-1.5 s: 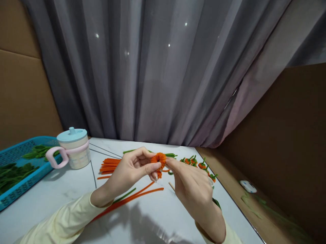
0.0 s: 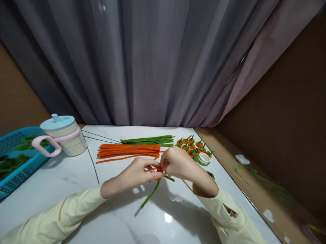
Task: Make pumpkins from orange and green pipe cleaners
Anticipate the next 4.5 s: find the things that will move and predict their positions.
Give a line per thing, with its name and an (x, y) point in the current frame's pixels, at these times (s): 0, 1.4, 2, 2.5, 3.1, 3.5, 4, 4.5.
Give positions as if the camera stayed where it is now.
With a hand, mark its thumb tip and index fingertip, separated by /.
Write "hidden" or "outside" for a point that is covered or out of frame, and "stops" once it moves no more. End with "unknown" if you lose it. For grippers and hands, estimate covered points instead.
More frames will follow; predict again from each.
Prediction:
orange pipe-cleaner pumpkin with long green stem: (159, 169) (156, 187) (157, 183) (157, 183) (154, 179) (154, 179) (154, 181) (154, 188)
left hand: (162, 175)/(164, 176) (159, 180)/(161, 183) (158, 176)/(160, 178) (158, 178)/(161, 180) (156, 173)/(158, 174) (155, 173)/(160, 173) (155, 175)/(163, 175) (158, 180)/(165, 183)
right hand: (168, 169)/(163, 173) (158, 179)/(165, 181) (153, 187)/(160, 195) (160, 190)/(157, 194) (158, 187)/(158, 183) (158, 188)/(155, 182) (159, 189)/(160, 188) (165, 190)/(167, 191)

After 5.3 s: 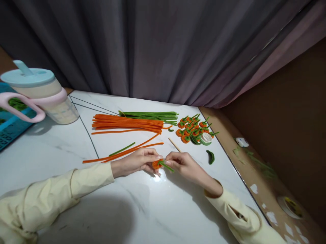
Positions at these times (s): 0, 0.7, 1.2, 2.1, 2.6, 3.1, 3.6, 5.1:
orange pipe-cleaner pumpkin with long green stem: (157, 164) (158, 165) (157, 167) (159, 165) (159, 168) (159, 167) (159, 171) (160, 171)
left hand: (163, 157)/(159, 161) (165, 158)/(160, 162) (165, 158)/(162, 163) (165, 160)/(163, 165) (167, 164)/(160, 166) (167, 162)/(161, 164) (167, 166)/(164, 169) (171, 166)/(162, 169)
right hand: (165, 162)/(168, 167) (171, 171)/(156, 164) (174, 172)/(159, 166) (175, 166)/(163, 164) (169, 166)/(164, 167) (173, 166)/(164, 170) (171, 169)/(165, 172) (175, 170)/(166, 174)

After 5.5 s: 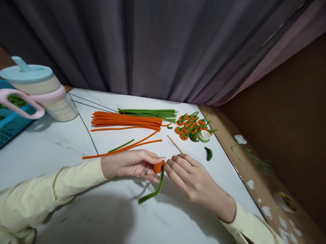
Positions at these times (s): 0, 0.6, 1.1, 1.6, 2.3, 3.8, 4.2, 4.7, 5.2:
left hand: (167, 162)/(161, 162) (164, 160)/(159, 161) (168, 159)/(164, 168) (168, 157)/(164, 166) (165, 160)/(165, 162) (165, 161)/(164, 164) (164, 160)/(164, 161) (166, 163)/(166, 165) (166, 163)/(168, 165)
right hand: (171, 173)/(164, 168) (173, 185)/(164, 170) (169, 180)/(166, 177) (170, 174)/(165, 174) (171, 167)/(164, 164) (171, 165)/(166, 165) (173, 168)/(165, 167) (174, 174)/(166, 175) (172, 173)/(166, 173)

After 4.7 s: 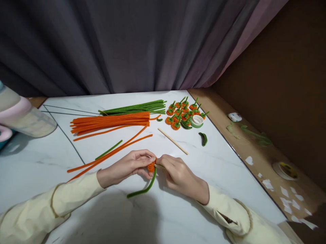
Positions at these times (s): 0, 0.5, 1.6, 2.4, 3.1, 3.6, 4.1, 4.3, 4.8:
left hand: (156, 160)/(157, 161) (156, 159)/(159, 160) (159, 160)/(162, 161) (155, 157)/(157, 164) (155, 156)/(150, 163) (155, 156)/(152, 163) (155, 156)/(151, 163) (155, 157)/(149, 165) (155, 159)/(147, 166)
right hand: (166, 169)/(157, 171) (164, 168)/(158, 169) (160, 162)/(159, 169) (161, 163)/(155, 161) (162, 163)/(156, 166) (161, 169)/(157, 168) (162, 174)/(154, 171) (161, 172)/(152, 171) (161, 180)/(153, 171)

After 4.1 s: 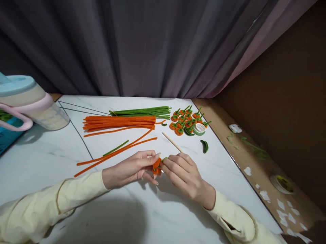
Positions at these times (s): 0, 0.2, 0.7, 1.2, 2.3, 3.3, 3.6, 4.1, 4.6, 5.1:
orange pipe-cleaner pumpkin with long green stem: (157, 166) (157, 166) (157, 167) (156, 165) (154, 159) (155, 151) (156, 144) (156, 149) (156, 147) (154, 156)
left hand: (162, 156)/(157, 162) (162, 157)/(155, 163) (164, 157)/(154, 164) (164, 162)/(155, 164) (159, 151)/(158, 157) (156, 148)/(149, 146) (154, 141)/(154, 146) (156, 145)/(153, 152) (156, 144)/(157, 154) (155, 154)/(152, 163)
right hand: (168, 172)/(160, 170) (168, 170)/(159, 169) (168, 177)/(160, 169) (168, 170)/(159, 173) (167, 155)/(159, 158) (155, 156)/(152, 150) (158, 150)/(158, 145) (157, 152)/(156, 147) (154, 157)/(154, 141) (155, 161)/(154, 154)

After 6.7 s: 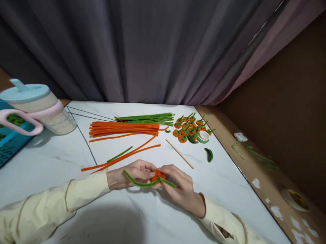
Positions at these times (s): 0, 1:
right hand: (160, 180)/(158, 173) (157, 188)/(155, 168)

